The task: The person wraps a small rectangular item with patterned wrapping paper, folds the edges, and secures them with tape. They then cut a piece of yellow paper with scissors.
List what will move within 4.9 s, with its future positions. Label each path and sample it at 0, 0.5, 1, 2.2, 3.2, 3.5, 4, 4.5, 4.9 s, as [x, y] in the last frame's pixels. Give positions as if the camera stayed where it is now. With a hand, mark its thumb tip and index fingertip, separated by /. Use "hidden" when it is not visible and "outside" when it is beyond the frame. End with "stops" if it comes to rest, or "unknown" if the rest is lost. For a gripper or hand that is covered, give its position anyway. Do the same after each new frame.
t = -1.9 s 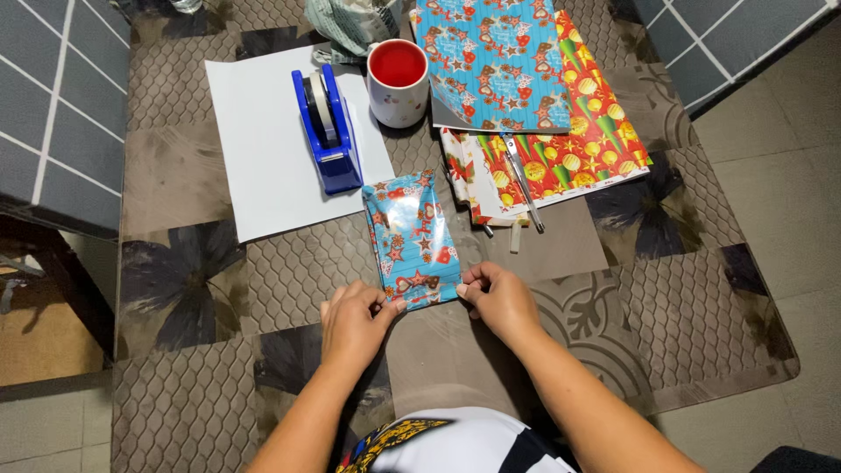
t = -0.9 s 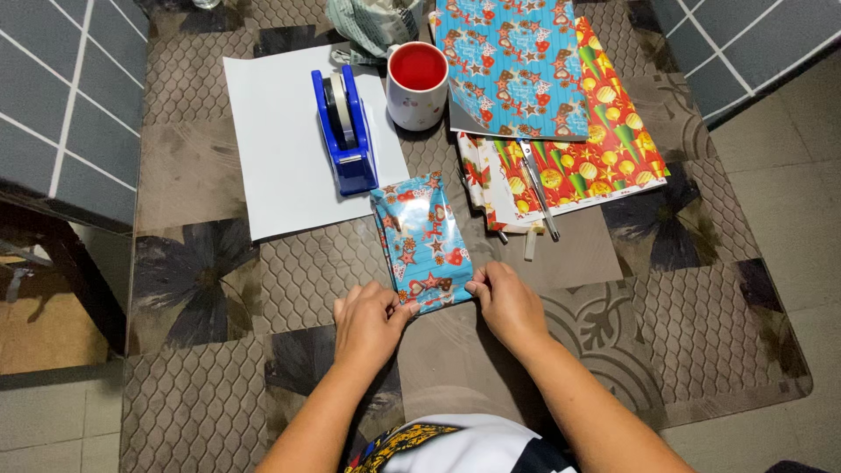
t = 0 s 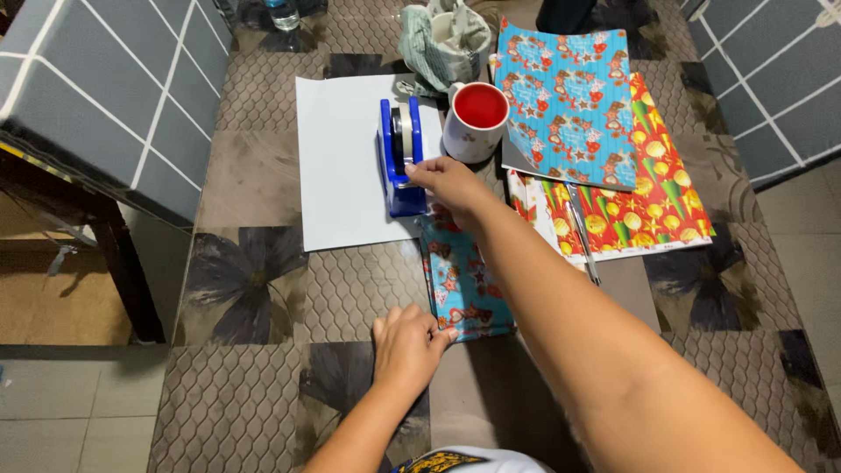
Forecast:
small gift wrapped in blue patterned paper: [464, 284] [455, 282] [464, 273] [451, 270] [455, 268] [458, 272] [459, 273] [454, 286] [452, 287]
right hand: [405, 168]/[410, 176] [406, 193]/[415, 203] [488, 258]/[463, 240] [473, 324]/[498, 299] [513, 320]/[515, 305] [502, 322]/[509, 311] [500, 265]/[509, 260] [409, 161]/[407, 170] [413, 197]/[426, 211]

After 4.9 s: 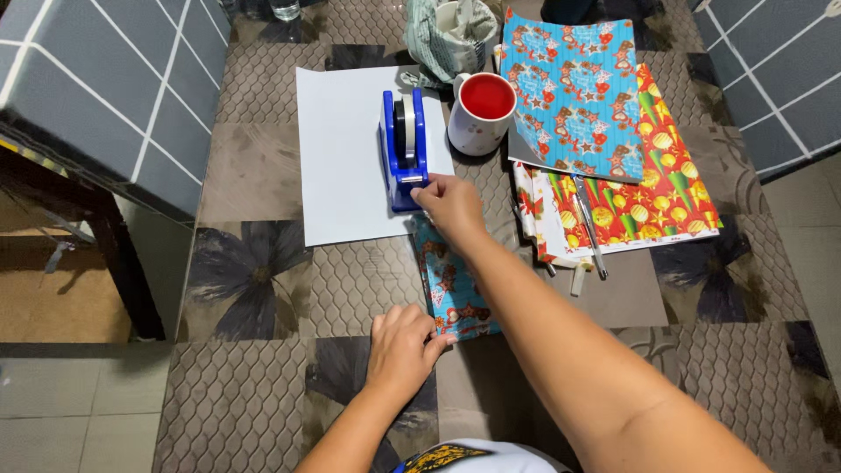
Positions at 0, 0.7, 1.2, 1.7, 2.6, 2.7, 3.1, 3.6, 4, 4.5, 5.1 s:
right hand: [413, 192]/[426, 206] [509, 328]/[510, 296] [498, 328]/[514, 306] [495, 324]/[513, 299] [501, 324]/[518, 292] [504, 325]/[524, 297] [502, 318]/[518, 322] [510, 327]/[517, 327] [499, 317]/[504, 313] [501, 313]/[505, 311] [498, 320]/[503, 319]

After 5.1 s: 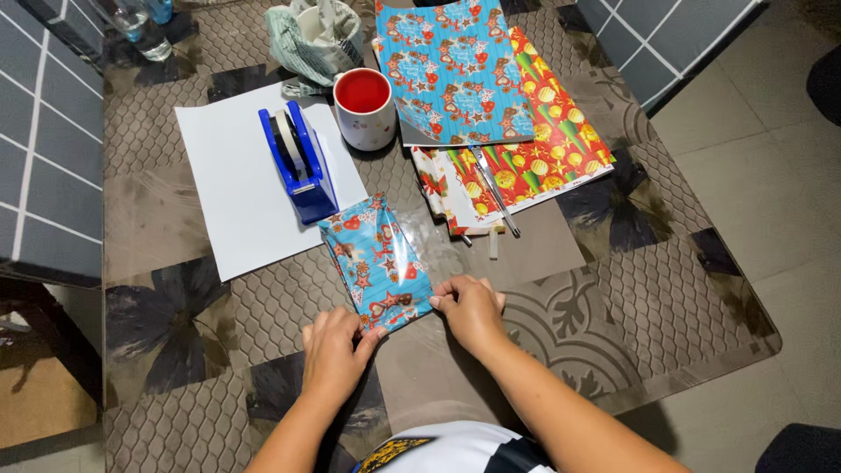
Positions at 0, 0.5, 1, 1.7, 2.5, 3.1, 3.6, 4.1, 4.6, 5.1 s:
small gift wrapped in blue patterned paper: [377, 264] [383, 263] [385, 264] [411, 237] [390, 249] [296, 336] [337, 346] [338, 345] [336, 273] [348, 281]
blue tape dispenser: [297, 163] [297, 163] [297, 163] [297, 163] [297, 163] [297, 163] [290, 164] [288, 166] [282, 175] [282, 175]
white sheet of paper: [252, 184] [252, 184] [252, 184] [252, 184] [252, 184] [252, 184] [252, 184] [238, 190] [230, 204] [230, 204]
left hand: [384, 333]/[362, 337] [384, 334]/[361, 338] [384, 333]/[358, 320] [412, 311]/[412, 293] [419, 307]/[419, 293] [211, 308]/[217, 312] [289, 283]/[282, 290] [300, 279]/[299, 290] [323, 236]/[317, 234] [337, 252]/[332, 235]
right hand: [435, 300]/[440, 297] [433, 307]/[439, 305] [434, 309]/[442, 305] [434, 289]/[437, 273] [424, 279]/[423, 256] [335, 194]/[343, 192] [308, 169]/[313, 177] [339, 213]/[347, 218] [380, 206]/[379, 178] [392, 210]/[394, 183]

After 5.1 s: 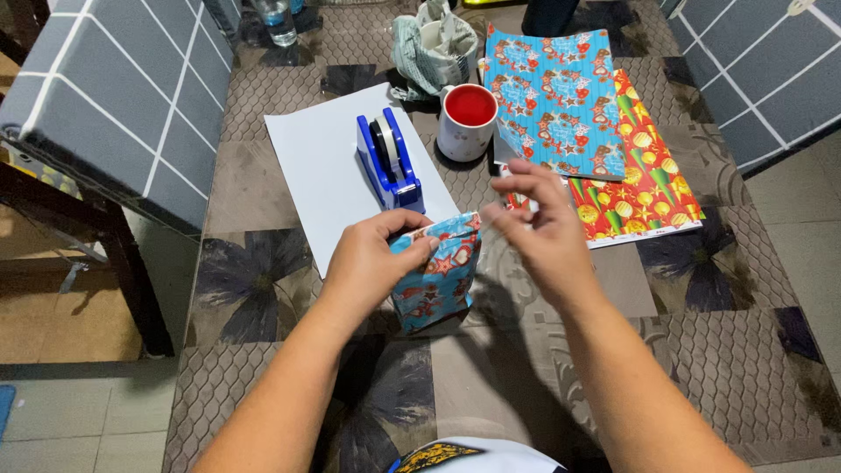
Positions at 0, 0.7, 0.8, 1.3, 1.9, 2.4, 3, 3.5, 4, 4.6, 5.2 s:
small gift wrapped in blue patterned paper: [436, 272] [437, 278] [437, 278] [437, 279] [436, 278] [436, 281] [435, 282] [441, 281] [451, 287] [464, 285] [459, 283]
left hand: [434, 242]/[427, 227] [433, 251]/[441, 221] [432, 251]/[440, 221] [433, 252]/[442, 222] [430, 252]/[438, 221] [432, 254]/[439, 223] [434, 255]/[440, 223] [437, 256]/[445, 226] [440, 264]/[470, 224] [478, 229]/[473, 225] [476, 252]/[469, 236]
right hand: [492, 213]/[498, 190] [462, 254]/[459, 205] [461, 250]/[461, 202] [460, 242]/[469, 193] [470, 248]/[477, 235] [461, 248]/[470, 238] [453, 247]/[473, 239] [456, 253]/[494, 229] [479, 251]/[495, 233] [487, 242]/[495, 234] [490, 247]/[485, 243]

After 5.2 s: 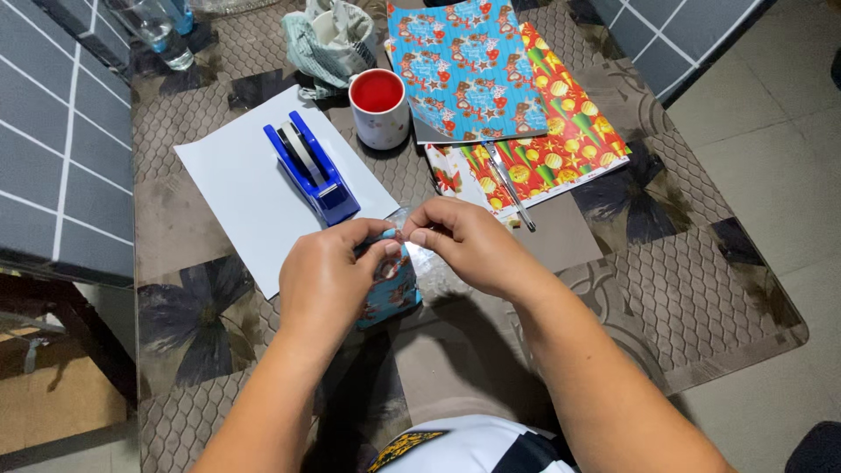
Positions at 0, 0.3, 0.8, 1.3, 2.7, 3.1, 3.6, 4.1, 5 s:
small gift wrapped in blue patterned paper: [389, 280] [386, 277] [391, 280] [378, 284] [352, 272] [355, 278] [385, 283] [379, 289] [405, 306]
left hand: [397, 246]/[389, 231] [385, 246]/[378, 229] [389, 251]/[376, 224] [375, 257]/[364, 226] [318, 264]/[308, 249] [361, 283]/[329, 259] [390, 278]/[355, 248] [410, 338]/[369, 284] [387, 336]/[389, 347]
right hand: [414, 237]/[410, 234] [434, 226]/[436, 212] [403, 253]/[398, 245] [381, 255]/[385, 254] [383, 208]/[373, 210] [361, 248]/[360, 218] [406, 224]/[371, 236] [399, 292]/[392, 253] [464, 302]/[473, 304]

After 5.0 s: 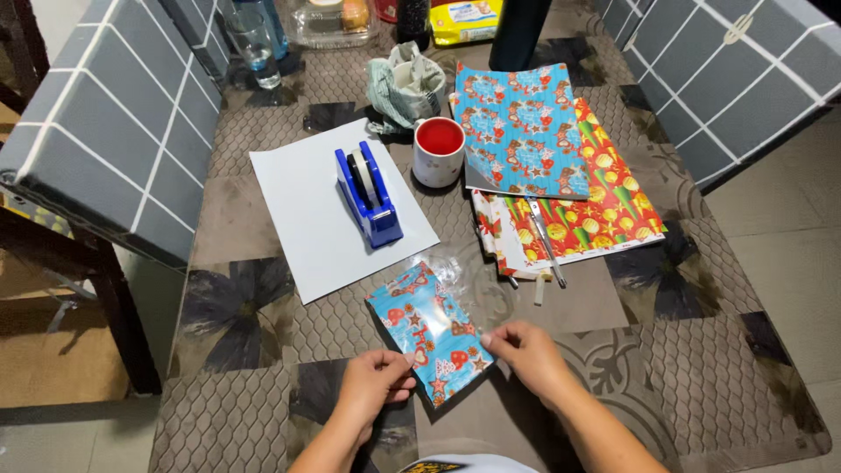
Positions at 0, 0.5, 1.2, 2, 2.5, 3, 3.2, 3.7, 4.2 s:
small gift wrapped in blue patterned paper: [428, 331] [434, 325] [448, 327] [467, 340] [523, 331] [519, 319] stops
blue patterned wrapping paper sheet: [520, 131] [520, 131] [520, 131] [520, 131] [513, 99] [546, 117] [545, 131] [572, 109] [586, 105]
red and gold wrapping paper sheet: [602, 201] [602, 201] [602, 201] [602, 201] [600, 171] [622, 185] [615, 194] [620, 194] [624, 195]
left hand: [408, 357]/[407, 368] [405, 318]/[380, 306] [472, 344]/[472, 295] [419, 372]/[445, 281] [471, 339]/[489, 301] [513, 202]/[501, 197] [508, 192]/[501, 204] [515, 182]/[509, 188] [536, 190]/[519, 170]
right hand: [486, 338]/[492, 341] [471, 349]/[493, 320] [492, 334]/[502, 337] [530, 214]/[544, 196] [520, 149]/[507, 117] [555, 179]/[555, 164] [519, 233]/[545, 180] [575, 197]/[576, 201] [575, 197]/[570, 202]

